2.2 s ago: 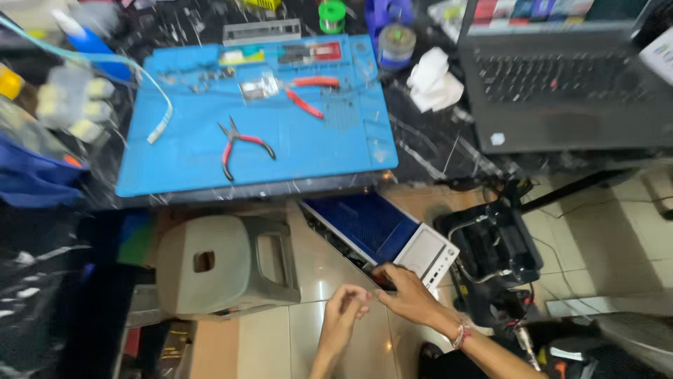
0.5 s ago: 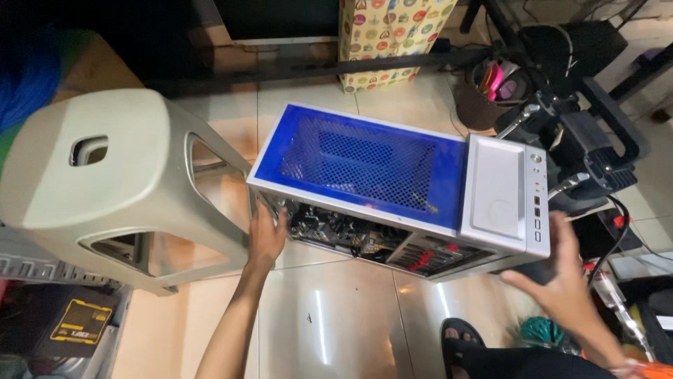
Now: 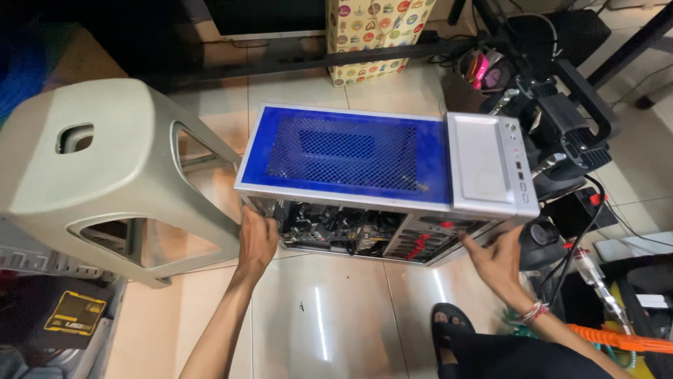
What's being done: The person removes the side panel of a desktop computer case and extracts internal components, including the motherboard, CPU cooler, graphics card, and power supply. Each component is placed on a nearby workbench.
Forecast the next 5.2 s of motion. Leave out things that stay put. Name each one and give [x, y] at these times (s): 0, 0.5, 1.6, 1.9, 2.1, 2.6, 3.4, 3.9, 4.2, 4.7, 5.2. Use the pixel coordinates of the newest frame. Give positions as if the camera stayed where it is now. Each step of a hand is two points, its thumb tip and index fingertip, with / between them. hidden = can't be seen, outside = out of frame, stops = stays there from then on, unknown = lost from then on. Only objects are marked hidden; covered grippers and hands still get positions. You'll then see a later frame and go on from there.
silver computer case with blue top: [384, 189] [380, 191] [379, 216] [376, 220] [375, 219] [374, 216] [373, 214] [375, 213] [375, 211] [368, 212] [368, 212]
black motherboard: [321, 226] [321, 226] [321, 226] [321, 226] [321, 226] [321, 226] [337, 228] [337, 230] [337, 228] [336, 224] [349, 198]
left hand: [267, 224]/[258, 218] [264, 229]/[254, 213] [267, 240]/[258, 231] [268, 238]/[258, 230] [271, 235]/[261, 229] [278, 227]/[265, 222] [327, 238]/[315, 235] [327, 233]/[315, 230] [328, 235]/[314, 228] [330, 233]/[319, 228] [339, 219]/[331, 210]
right hand: [458, 238]/[502, 231] [474, 208]/[504, 190] [477, 197]/[501, 176] [469, 188]/[493, 166] [465, 183]/[491, 162] [455, 174]/[475, 155] [433, 173]/[447, 158] [425, 175]/[440, 164] [421, 170]/[444, 163] [369, 201]/[378, 203] [410, 154]/[366, 194]

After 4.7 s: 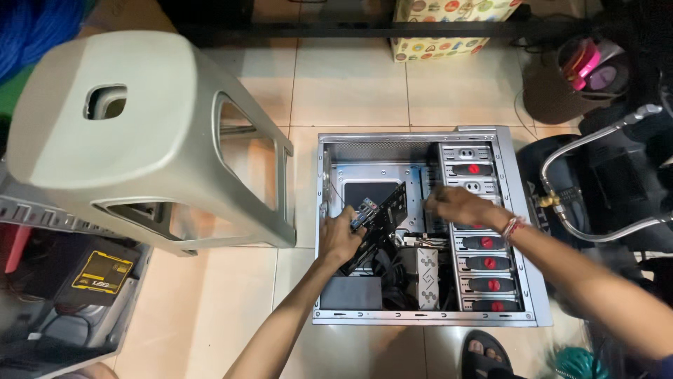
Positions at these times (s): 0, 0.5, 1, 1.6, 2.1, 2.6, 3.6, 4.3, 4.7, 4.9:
black motherboard: [375, 223] [400, 202] [416, 216] [408, 195] [423, 145] hidden hidden hidden hidden hidden
left hand: [369, 235]/[358, 227] [387, 229]/[381, 218] [399, 240]/[398, 249] [367, 223]/[310, 186] [322, 234]/[335, 163] unknown
right hand: [425, 212]/[432, 212] [498, 172]/[423, 204] [482, 207]/[468, 203] [474, 236]/[462, 212] [526, 239]/[571, 242] unknown

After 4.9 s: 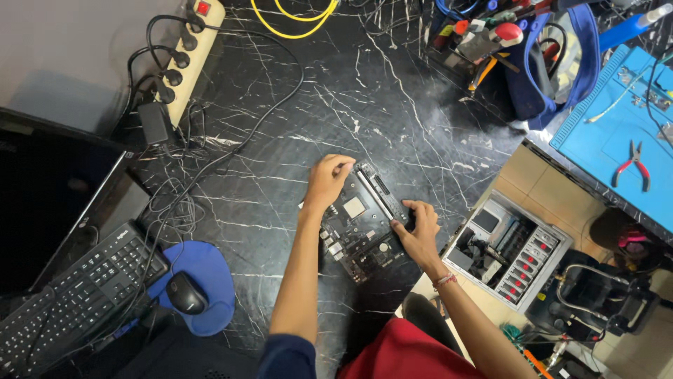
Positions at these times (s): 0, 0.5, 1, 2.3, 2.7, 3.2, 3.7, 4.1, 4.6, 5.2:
black motherboard: [360, 223] [361, 223] [359, 221] [359, 222] [359, 222] [360, 219] [367, 213] [429, 139] [429, 137] [451, 147]
left hand: [357, 168]/[360, 164] [358, 173]/[360, 172] [358, 172]/[359, 171] [364, 168]/[359, 170] [356, 171]/[360, 168] [342, 176]/[337, 172] [341, 175]/[339, 173] [386, 97]/[385, 99] [390, 113]/[385, 102] [446, 165]/[445, 169]
right hand: [393, 229]/[405, 208] [390, 228]/[404, 208] [390, 228]/[404, 210] [396, 228]/[404, 210] [376, 221]/[387, 209] [409, 235]/[423, 235] [418, 245]/[421, 238] [479, 148]/[484, 145] [471, 148]/[481, 147] [517, 216]/[518, 205]

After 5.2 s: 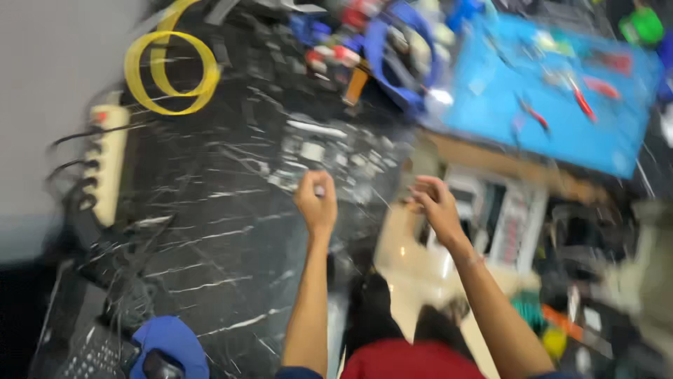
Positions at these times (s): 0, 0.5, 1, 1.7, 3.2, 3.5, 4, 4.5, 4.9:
black cooling fan with cable: hidden hidden [465, 228] [468, 229] [464, 216] [465, 216] [463, 213] [454, 201] [462, 207]
left hand: [327, 181]/[328, 185] [472, 246]/[471, 248] [454, 235]/[457, 232] [470, 235]/[465, 224] [464, 207]/[465, 204] [464, 207]/[461, 199] [459, 210]/[454, 202] [454, 190]/[450, 186] [464, 201]/[461, 195]
right hand: [416, 198]/[418, 186] [515, 249]/[505, 244] [475, 231]/[477, 234] [470, 233]/[484, 230] [468, 220]/[472, 215] [476, 215]/[472, 218] [479, 217]/[477, 219] [482, 214]/[473, 215] [476, 217]/[471, 218]

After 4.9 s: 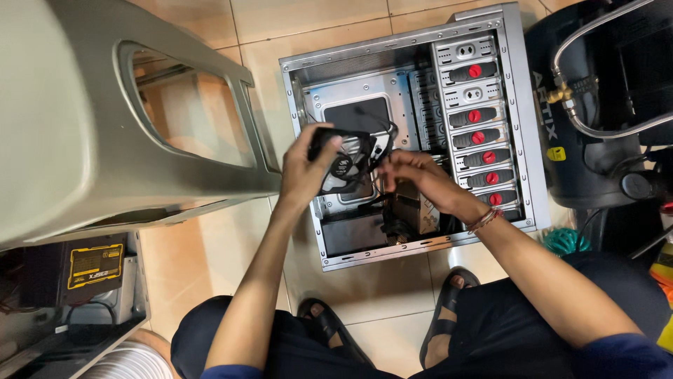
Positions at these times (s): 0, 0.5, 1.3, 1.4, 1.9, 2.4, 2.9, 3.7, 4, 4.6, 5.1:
black cooling fan with cable: [343, 162] [329, 158] [285, 139] [277, 137] [237, 135] [286, 153] [315, 157] [369, 200] [356, 174] [335, 160] [298, 136]
finned metal CPU heatsink: [419, 208] [419, 208] [419, 208] [419, 208] [419, 208] [419, 208] [419, 208] [419, 208] [415, 213] [416, 199] [427, 197]
left hand: [342, 145]/[335, 132] [331, 140]/[324, 128] [250, 121]/[272, 115] [248, 128]/[263, 116] [224, 135]/[261, 115] [256, 116]/[301, 123] [287, 121]/[311, 133] [362, 155]/[375, 174] [341, 139]/[360, 158] [314, 130]/[330, 149] [258, 111]/[278, 123]
right hand: [389, 171]/[382, 179] [444, 130]/[437, 136] [428, 132]/[409, 149] [422, 139]/[409, 146] [446, 134]/[442, 143] [420, 133]/[412, 153] [403, 148]/[400, 151] [378, 181]/[379, 177] [407, 193]/[428, 167] [428, 200]/[440, 186] [437, 186]/[444, 163]

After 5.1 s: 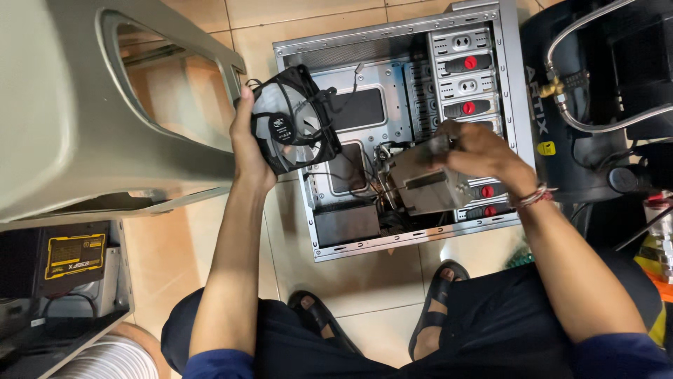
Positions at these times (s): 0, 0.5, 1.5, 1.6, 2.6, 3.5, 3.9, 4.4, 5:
black cooling fan with cable: [291, 121] [292, 124] [329, 190] [345, 185] [366, 187] [374, 185] [366, 184] [368, 185] [411, 177]
finned metal CPU heatsink: [426, 176] [444, 134] [432, 103] [434, 104] [454, 126] [455, 122] [452, 118] [456, 111] [486, 105]
left hand: [250, 92]/[271, 107] [251, 91]/[261, 96] [323, 149]/[318, 154] [348, 152]/[327, 139] [392, 166]/[377, 130] [382, 162]/[377, 137] [386, 163]/[378, 139] [392, 170]/[387, 153] [428, 143]/[419, 139]
right hand: [431, 175]/[438, 153] [475, 117]/[484, 110] [472, 82]/[474, 98] [480, 86]/[480, 101] [482, 97]/[470, 102] [482, 96]/[473, 103] [488, 86]/[473, 94] [501, 93]/[488, 112] [527, 109]/[516, 116]

